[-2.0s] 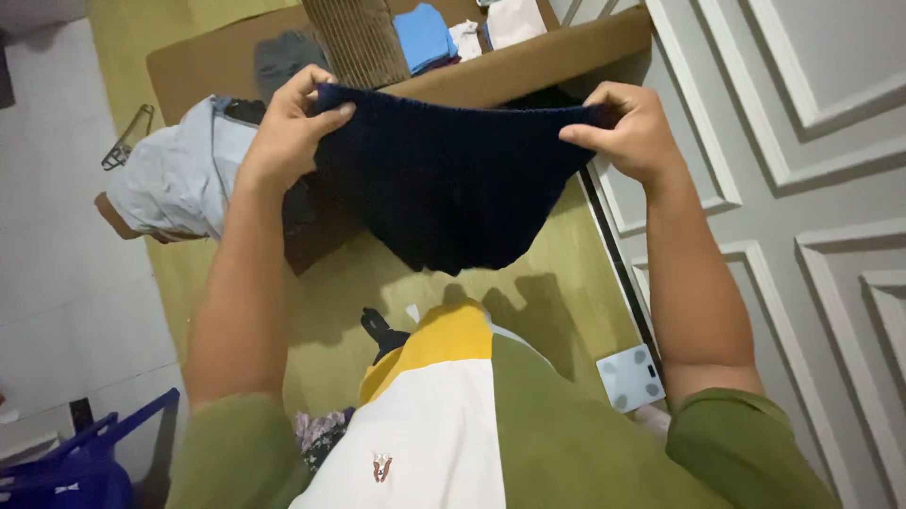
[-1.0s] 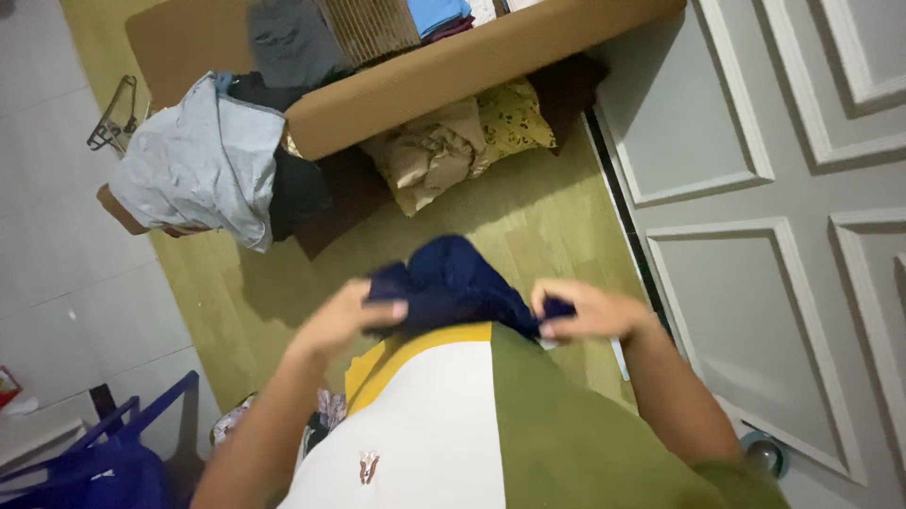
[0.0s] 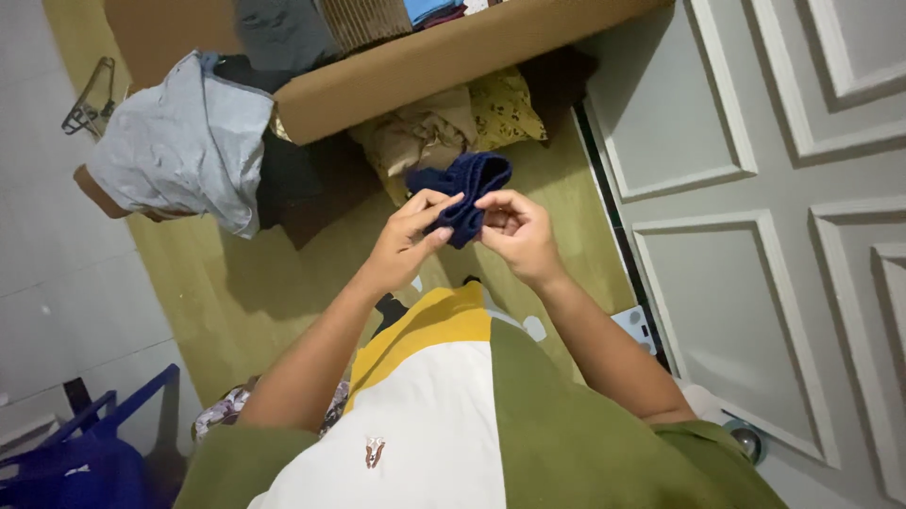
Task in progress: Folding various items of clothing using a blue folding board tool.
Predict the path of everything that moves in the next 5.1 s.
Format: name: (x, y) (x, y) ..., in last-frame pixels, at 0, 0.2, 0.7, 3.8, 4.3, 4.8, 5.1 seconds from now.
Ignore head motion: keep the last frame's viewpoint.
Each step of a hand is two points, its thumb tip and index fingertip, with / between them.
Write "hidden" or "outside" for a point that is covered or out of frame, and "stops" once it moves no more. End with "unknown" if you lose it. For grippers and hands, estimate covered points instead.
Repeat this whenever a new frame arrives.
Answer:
navy blue pants: (462, 195) (452, 206) (441, 220) (714, 207) (656, 178) (480, 135) (417, 134)
left hand: (451, 236)/(462, 199) (452, 231)/(466, 209) (445, 223)/(438, 180) (439, 221)/(441, 215) (284, 190)/(282, 181) (68, 116)/(75, 97) (6, 169)/(9, 144)
right hand: (477, 229)/(481, 208) (462, 230)/(471, 224) (447, 241)/(440, 181) unknown

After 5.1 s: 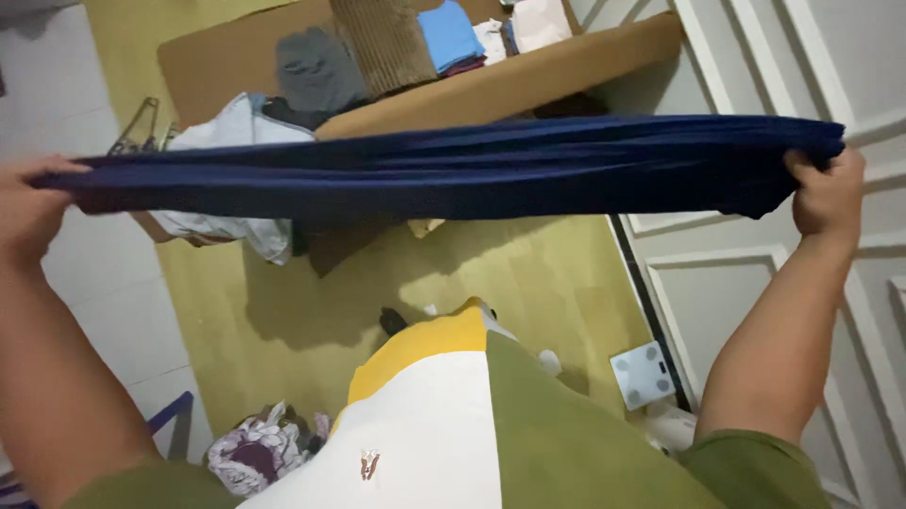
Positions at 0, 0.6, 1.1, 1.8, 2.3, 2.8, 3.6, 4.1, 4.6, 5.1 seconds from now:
navy blue pants: (453, 170) (342, 188) (323, 325) outside outside outside outside outside outside outside
left hand: (75, 198)/(81, 176) (30, 395)/(24, 379) outside outside outside outside outside outside outside outside
right hand: (789, 159)/(787, 147) (634, 5)/outside (192, 3)/outside outside outside outside outside outside outside outside

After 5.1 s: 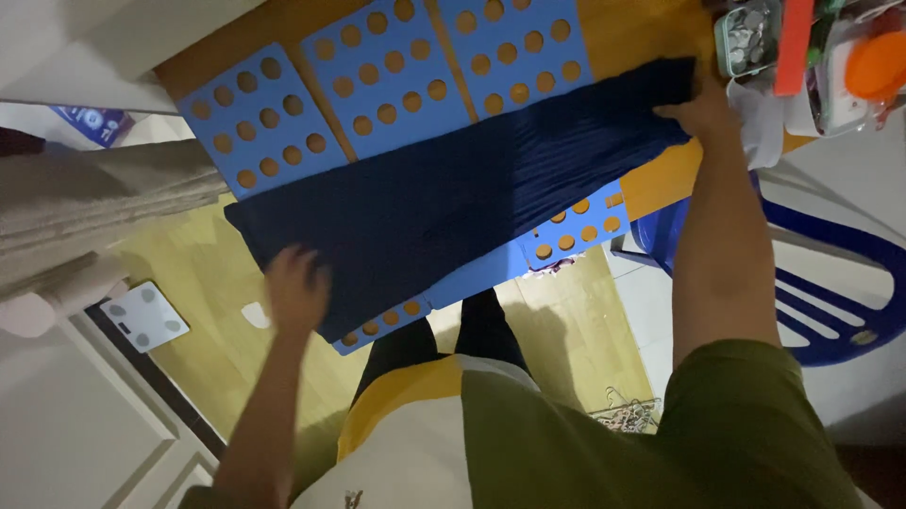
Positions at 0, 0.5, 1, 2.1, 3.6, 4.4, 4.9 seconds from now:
navy blue pants: (446, 198) (436, 198) (392, 220) (396, 216) (431, 222) (427, 222) (432, 230)
left hand: (328, 271)/(316, 255) (498, 232)/(489, 187) (477, 178)/(491, 180) (460, 197)/(433, 176) (310, 214)/(290, 200) (307, 219)/(285, 197) (296, 256)/(304, 242)
right hand: (655, 111)/(688, 71) (657, 113)/(687, 66) (471, 208)/(485, 181) (540, 166)/(546, 132) (536, 181)/(552, 135) (497, 198)/(506, 156) (445, 214)/(445, 188)

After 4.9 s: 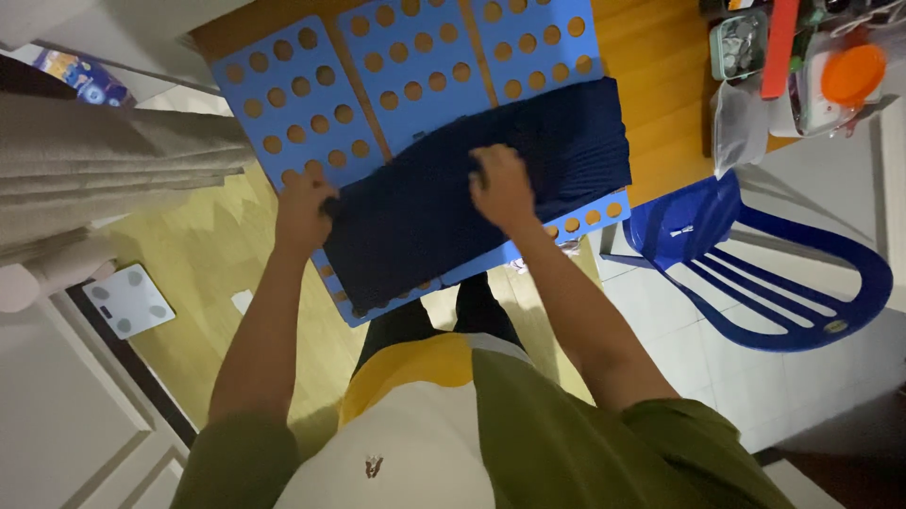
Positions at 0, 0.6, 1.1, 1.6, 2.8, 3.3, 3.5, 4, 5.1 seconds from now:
navy blue pants: (460, 191) (466, 201) (467, 200) (470, 195) (469, 192) (464, 195) (425, 210) (409, 210) (428, 205)
left hand: (324, 210)/(334, 196) (324, 215)/(334, 210) (338, 215)/(323, 191) (343, 220)/(330, 201) (501, 199)/(488, 154) (518, 190)/(499, 157) (512, 193)/(495, 160) (442, 203)/(428, 173) (461, 245)/(413, 205)
right hand: (473, 175)/(476, 150) (450, 175)/(448, 164) (432, 199)/(448, 167) (609, 121)/(628, 114) (602, 137)/(621, 119) (582, 145)/(594, 120) (519, 181)/(524, 152) (447, 224)/(446, 194) (535, 221)/(534, 206)

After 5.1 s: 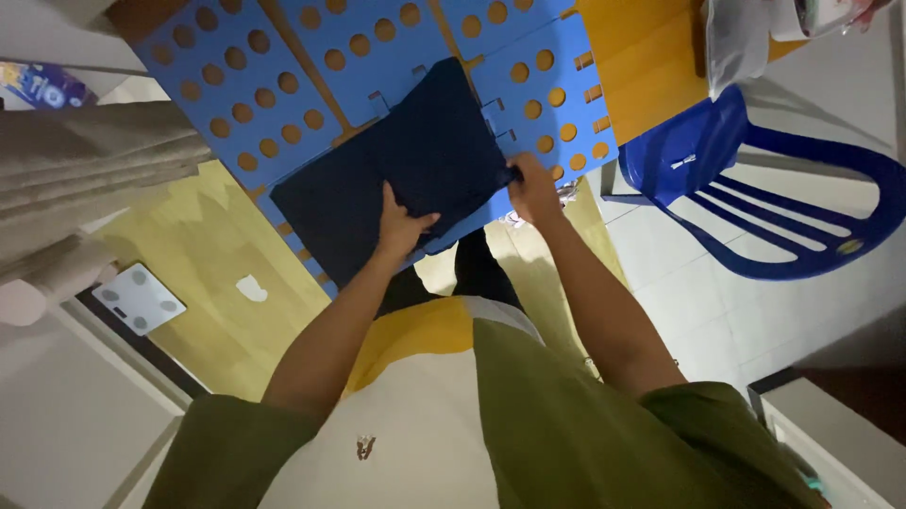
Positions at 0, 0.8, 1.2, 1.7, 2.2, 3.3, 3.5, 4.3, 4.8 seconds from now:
navy blue pants: (396, 177) (389, 179) (393, 174) (392, 180) (354, 199) (356, 205) (365, 194) (379, 199) (394, 295)
left hand: (436, 216)/(381, 179) (421, 197)/(405, 154) (418, 208)/(399, 153) (412, 203)/(395, 161) (308, 183)/(334, 181) (285, 190)/(259, 145) (302, 191)/(289, 156) (312, 198)/(318, 194) (350, 295)/(361, 292)
right hand: (513, 180)/(510, 163) (445, 161)/(467, 117) (458, 164)/(467, 131) (444, 168)/(461, 117) (323, 243)/(320, 195) (374, 294)/(377, 284) (366, 281)/(368, 276) (371, 266)/(370, 262) (388, 368)/(393, 356)

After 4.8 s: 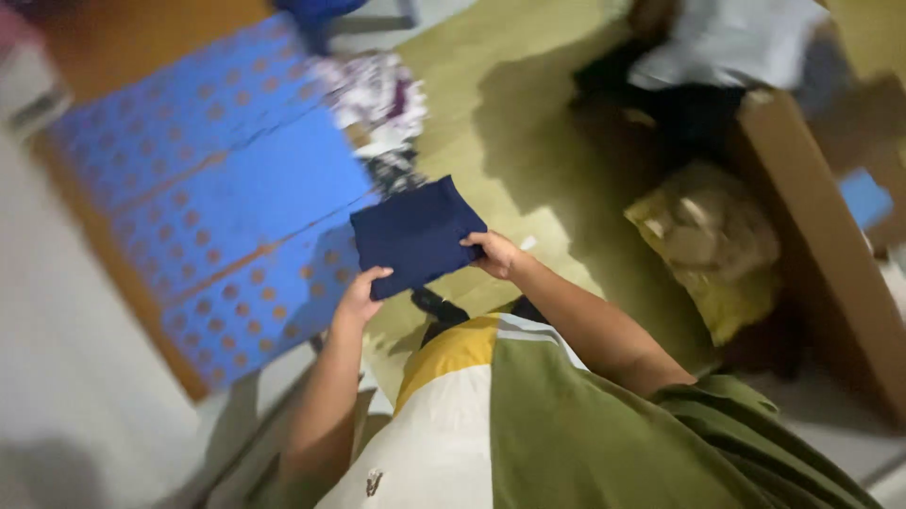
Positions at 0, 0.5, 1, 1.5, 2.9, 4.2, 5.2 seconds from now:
navy blue pants: (419, 236) (600, 230) (774, 132) (887, 79) (806, 73) stops
light gray garment: (736, 42) (736, 42) (736, 42) (736, 42) outside outside (895, 211)
left hand: (388, 271)/(392, 263) (595, 226)/(599, 226) (812, 87)/(810, 91) outside (747, 82)/(735, 83) (756, 14)/(752, 43) outside
right hand: (464, 241)/(457, 237) (670, 257)/(657, 251) (866, 158)/(848, 154) outside (808, 106)/(810, 108) outside outside

